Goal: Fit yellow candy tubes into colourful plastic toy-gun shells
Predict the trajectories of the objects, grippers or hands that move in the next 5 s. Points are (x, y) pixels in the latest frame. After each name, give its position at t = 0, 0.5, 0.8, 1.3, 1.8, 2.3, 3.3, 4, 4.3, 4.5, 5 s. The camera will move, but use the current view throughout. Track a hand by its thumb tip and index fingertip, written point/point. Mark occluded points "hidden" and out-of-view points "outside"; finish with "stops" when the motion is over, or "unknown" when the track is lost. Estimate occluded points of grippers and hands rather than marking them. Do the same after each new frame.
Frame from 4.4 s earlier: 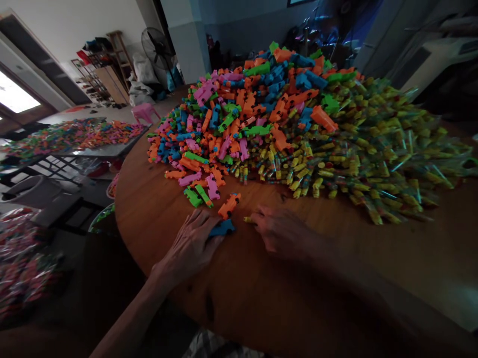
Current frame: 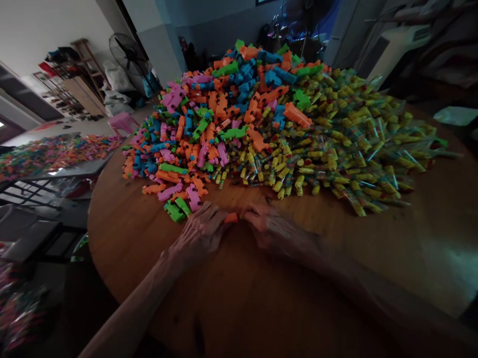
orange toy-gun shell: (230, 218) (232, 220) (231, 221) (108, 282) hidden hidden hidden hidden hidden hidden hidden
yellow candy tube: (241, 216) (203, 228) (176, 237) (132, 251) hidden hidden hidden hidden hidden hidden hidden
green toy-gun shell: (184, 207) (184, 207) (184, 207) (184, 207) (185, 213) (194, 224) (212, 244) stops
yellow candy tube: hidden hidden hidden hidden hidden (215, 223) (226, 236) (225, 237) (226, 236) hidden hidden
left hand: (228, 222)/(229, 222) (229, 223)/(228, 223) (226, 227)/(224, 229) (116, 283)/(114, 272) (188, 224)/(182, 203) (193, 245)/(200, 233) (209, 248)/(213, 248) (211, 248)/(214, 247) (211, 247)/(216, 247) (211, 245)/(217, 245) (209, 246)/(216, 242)
right hand: (254, 225)/(244, 224) (254, 231)/(246, 225) (251, 232)/(243, 227) (221, 192)/(222, 192) (231, 198)/(226, 191) (253, 222)/(246, 222) (243, 240)/(234, 237) (240, 248)/(233, 245) (243, 247)/(232, 242) (244, 249)/(233, 242) (234, 243)/(230, 242)

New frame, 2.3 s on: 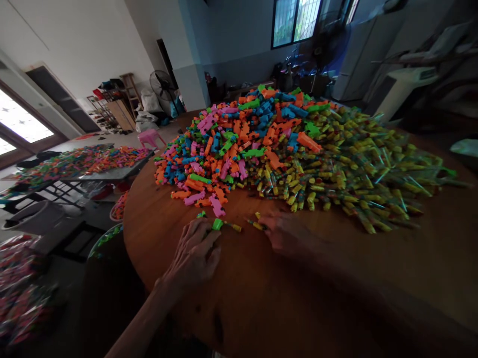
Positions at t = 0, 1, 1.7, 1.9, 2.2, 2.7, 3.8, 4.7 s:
green toy-gun shell: (217, 226) (232, 245) (234, 244) (235, 244) (235, 242) (234, 244) hidden hidden
green toy-gun shell: (202, 215) (202, 215) (202, 215) (202, 215) (202, 215) (202, 215) (202, 215) (228, 234)
yellow candy tube: (235, 227) (244, 240) (243, 240) (244, 240) hidden hidden hidden hidden
yellow candy tube: (256, 225) (259, 218) (259, 218) (259, 218) (259, 218) (259, 218) (265, 213) (244, 230)
left hand: (214, 244)/(222, 234) (230, 248)/(233, 248) (231, 248)/(234, 248) (231, 248)/(235, 247) (231, 245)/(237, 246) (229, 247)/(235, 243) (141, 252)/(133, 238) (228, 236)/(232, 235)
right hand: (268, 230)/(261, 230) (259, 245)/(250, 242) (257, 251)/(250, 249) (259, 252)/(249, 246) (260, 254)/(250, 247) (251, 248)/(246, 247) (266, 236)/(258, 229) (256, 235)/(247, 235)

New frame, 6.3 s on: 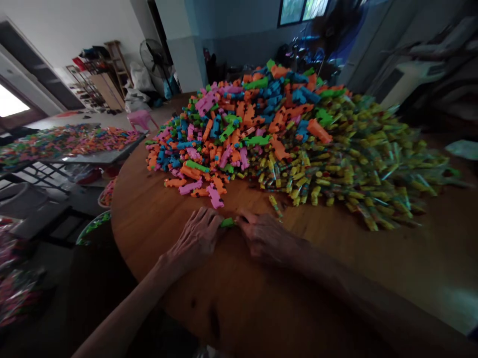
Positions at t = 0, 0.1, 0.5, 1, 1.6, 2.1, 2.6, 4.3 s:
green toy-gun shell: (226, 223) (223, 224) (120, 261) hidden hidden hidden hidden hidden
yellow candy tube: (237, 222) (234, 223) (140, 238) hidden hidden hidden hidden hidden
yellow candy tube: (275, 206) (275, 206) (275, 201) (261, 214) (246, 214) (239, 213) (239, 215) (133, 231)
pink toy-gun shell: (214, 197) (214, 197) (214, 197) (221, 205) (229, 214) (231, 213) (230, 215) (121, 262)
orange toy-gun shell: (200, 192) (200, 192) (200, 192) (200, 192) (200, 192) (200, 192) (200, 192) (205, 214)
left hand: (222, 227)/(223, 227) (220, 227)/(221, 228) (130, 260)/(126, 248) unknown
right hand: (247, 236)/(240, 229) (244, 236)/(238, 229) (276, 208)/(273, 209) (265, 217)/(259, 218) (250, 218)/(246, 218) (245, 220)/(240, 221) (248, 230)/(244, 228) (244, 198)/(246, 200)

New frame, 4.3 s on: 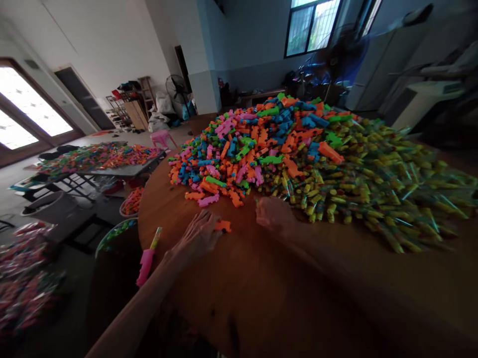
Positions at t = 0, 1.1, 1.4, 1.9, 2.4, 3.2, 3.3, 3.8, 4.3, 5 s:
orange toy-gun shell: (223, 226) (235, 238) (236, 238) (237, 237) (236, 240) (164, 247) (156, 248) stops
yellow candy tube: (258, 207) (245, 235) (245, 236) (246, 242) (249, 245) (177, 225) stops
orange toy-gun shell: (235, 198) (235, 198) (235, 198) (235, 198) (235, 198) (235, 203) (234, 213) (249, 233) (251, 233) (244, 232)
yellow candy tube: hidden hidden hidden hidden hidden hidden hidden (277, 205) (268, 215) (254, 231)
left hand: (218, 230)/(219, 226) (233, 242)/(230, 245) (233, 243)/(231, 245) (229, 245)/(237, 232) (230, 245)/(236, 233) (182, 243)/(178, 225) (202, 242)/(202, 220) (244, 235)/(245, 235) (250, 235)/(249, 237) (242, 236)/(241, 236)
right hand: (259, 213)/(260, 214) (251, 238)/(248, 239) (253, 242)/(248, 242) (256, 248)/(245, 244) (256, 252)/(245, 245) (236, 212)/(238, 211) (239, 221)/(241, 221) (275, 208)/(281, 213) unknown

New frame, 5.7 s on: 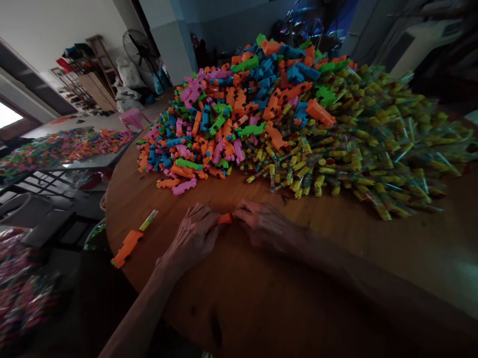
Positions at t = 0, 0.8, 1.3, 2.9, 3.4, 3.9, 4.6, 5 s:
orange toy-gun shell: (224, 219) (226, 219) (225, 220) (124, 231) (111, 240) stops
yellow candy tube: (235, 216) (235, 216) (235, 218) (134, 213) (103, 224) stops
pink toy-gun shell: (184, 186) (184, 186) (184, 186) (184, 186) (185, 187) (196, 207) (205, 226) (206, 227)
yellow candy tube: hidden hidden hidden hidden hidden (231, 216) (216, 227) (215, 229)
left hand: (221, 223)/(223, 222) (223, 223)/(223, 226) (223, 224)/(223, 223) (125, 232)/(120, 230) (183, 194)/(184, 189) (193, 205)/(197, 194) (200, 219)/(191, 223) (200, 218)/(192, 221)

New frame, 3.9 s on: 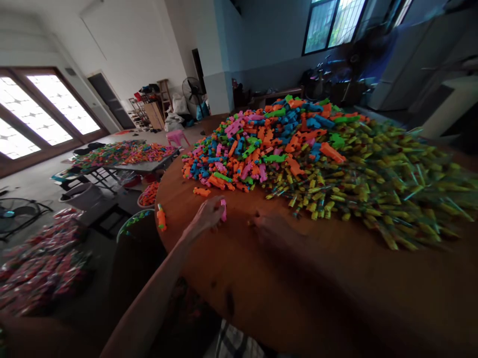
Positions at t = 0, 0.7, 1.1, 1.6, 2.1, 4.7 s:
pink toy-gun shell: (223, 210) (229, 225) (229, 226) (230, 226) (228, 224) hidden
yellow candy tube: (251, 222) (238, 227) (237, 229) hidden hidden hidden
orange toy-gun shell: (202, 192) (202, 192) (202, 192) (202, 192) (202, 192) (236, 238)
left hand: (222, 207)/(225, 200) (227, 218)/(220, 220) (228, 217)/(220, 219) (229, 219)/(221, 222) (228, 218)/(220, 222) (240, 240)/(240, 234)
right hand: (259, 231)/(256, 230) (243, 232)/(239, 231) (240, 235)/(239, 235) (247, 240)/(241, 233) (244, 237)/(244, 237) (275, 237)/(270, 236)

